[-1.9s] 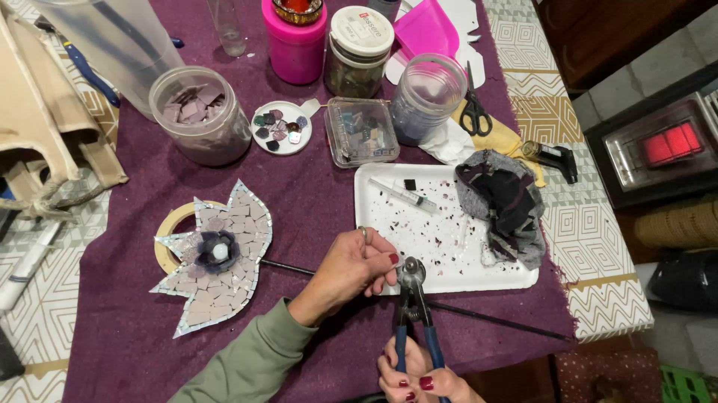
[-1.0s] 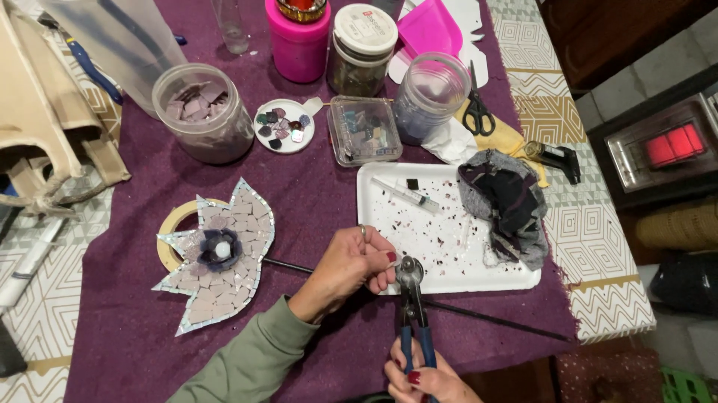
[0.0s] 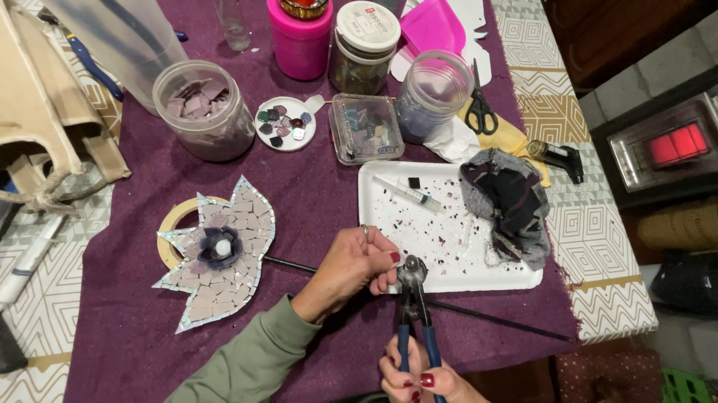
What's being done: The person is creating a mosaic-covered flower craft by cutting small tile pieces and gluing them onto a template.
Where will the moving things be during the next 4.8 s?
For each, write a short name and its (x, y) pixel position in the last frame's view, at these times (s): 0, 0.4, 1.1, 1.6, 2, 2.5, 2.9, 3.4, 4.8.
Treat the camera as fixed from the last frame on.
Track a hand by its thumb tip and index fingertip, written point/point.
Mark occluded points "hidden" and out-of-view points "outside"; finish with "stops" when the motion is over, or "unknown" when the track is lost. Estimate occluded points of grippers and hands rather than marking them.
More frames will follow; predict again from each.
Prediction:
blue-handled wheeled tile nippers: (414, 312) (416, 314) (417, 313) (416, 313) (414, 312) (420, 307) (428, 307) (425, 308) (415, 307)
left hand: (394, 257)/(393, 259) (397, 258)/(394, 260) (398, 259)/(395, 261) (397, 259)/(395, 261) (395, 256)/(392, 260) (396, 252)/(398, 248) (397, 253)/(400, 240) (405, 259)/(409, 251) (397, 254)/(397, 255)
right hand: (426, 385)/(399, 364) (427, 383)/(405, 365) (436, 380)/(400, 361) (439, 379)/(399, 361) (431, 379)/(402, 363) (448, 364)/(405, 356) (458, 370)/(411, 357) (453, 372)/(406, 359) (436, 372)/(400, 358)

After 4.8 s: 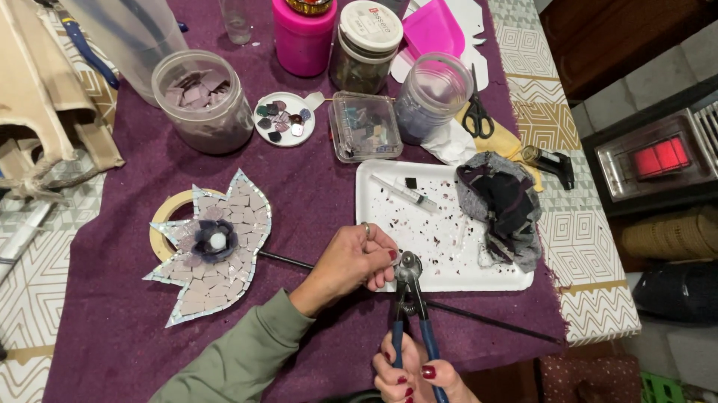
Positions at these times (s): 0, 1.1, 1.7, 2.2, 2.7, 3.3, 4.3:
left hand: (393, 254)/(393, 254) (393, 254)/(394, 256) (392, 254)/(394, 254) (393, 255)/(394, 254) (393, 255)/(394, 255) (395, 255)/(396, 257) (394, 261)/(397, 229)
right hand: (429, 371)/(393, 357) (416, 375)/(388, 357) (419, 366)/(394, 356) (424, 380)/(393, 360) (421, 373)/(392, 358) (420, 372)/(408, 366) (445, 372)/(402, 356)

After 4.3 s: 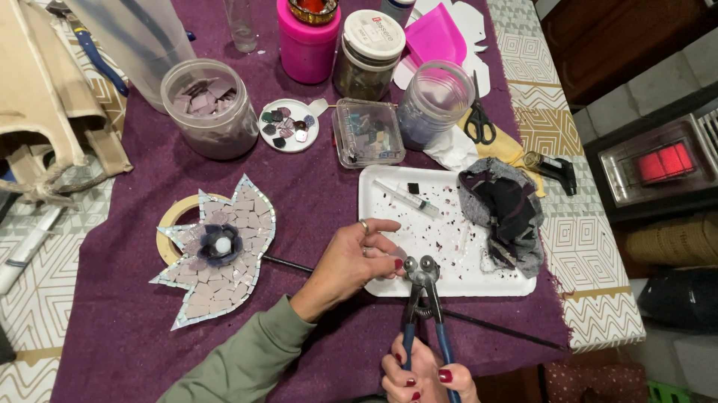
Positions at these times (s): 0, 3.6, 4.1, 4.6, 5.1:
blue-handled wheeled tile nippers: (423, 310) hidden hidden (421, 246) (251, 147)
left hand: (397, 264)/(399, 232) (209, 272)/(200, 280) (161, 265)/(148, 248) (141, 216)/(164, 160) (149, 218)/(155, 159)

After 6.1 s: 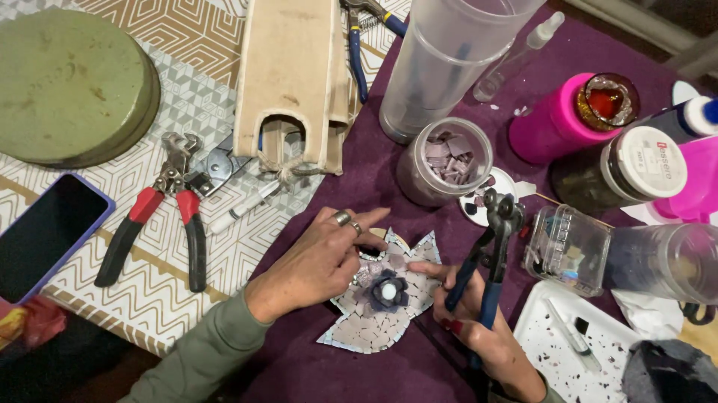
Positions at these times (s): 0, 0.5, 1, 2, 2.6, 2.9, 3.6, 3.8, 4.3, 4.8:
blue-handled wheeled tile nippers: (488, 254) (490, 245) (481, 244) (498, 250) (524, 279) (538, 286) (553, 357) (562, 386) outside outside
small pale lilac tile piece: (369, 252) (372, 251) (373, 254) (358, 265) hidden hidden hidden hidden hidden hidden
left hand: (350, 256)/(385, 206) (356, 257)/(389, 208) (354, 260)/(390, 214) (332, 267)/(355, 220) (320, 272)/(336, 233) (324, 259)/(343, 219) (507, 170)/(504, 166) (481, 188)/(492, 175) (519, 189)/(517, 184) outside
right hand: (459, 324)/(446, 283) (465, 316)/(442, 276) (471, 316)/(436, 276) (474, 324)/(450, 283) (502, 331)/(471, 315) (515, 354)/(479, 320) (494, 402)/(491, 381) outside outside outside

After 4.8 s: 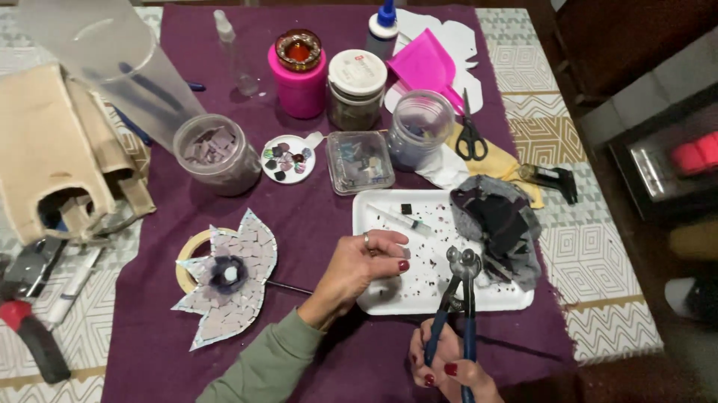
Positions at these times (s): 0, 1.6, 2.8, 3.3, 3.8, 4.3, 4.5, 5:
blue-handled wheeled tile nippers: (457, 305) (439, 281) (431, 297) (430, 301) (406, 323) (386, 324) (383, 325) (378, 326)
small pale lilac tile piece: hidden hidden hidden (318, 224) (380, 279) (373, 280) stops
left hand: (400, 264)/(399, 258) (202, 153)/(206, 139) (258, 182)/(274, 190) (301, 210)/(316, 223) (373, 271)/(378, 272) (365, 275)/(369, 271) (363, 276)/(366, 273) (362, 279)/(365, 276)
right hand: (459, 365)/(426, 339) (424, 323)/(411, 319) (427, 345)/(407, 337) (434, 362)/(403, 339) (414, 384)/(387, 366) (400, 387)/(365, 368) (395, 389)/(367, 373) (390, 383)/(362, 374)

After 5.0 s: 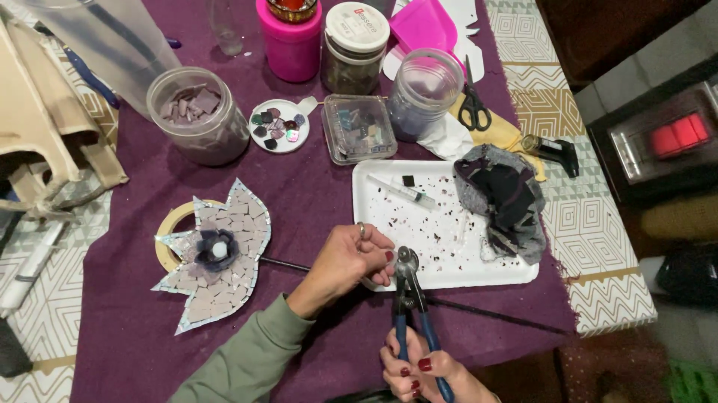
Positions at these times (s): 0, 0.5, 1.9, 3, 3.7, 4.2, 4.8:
right hand: (431, 359)/(393, 351) (424, 361)/(390, 351) (427, 345)/(404, 343) (446, 362)/(410, 349) (435, 366)/(403, 354) (429, 370)/(406, 355) (436, 368)/(398, 353)

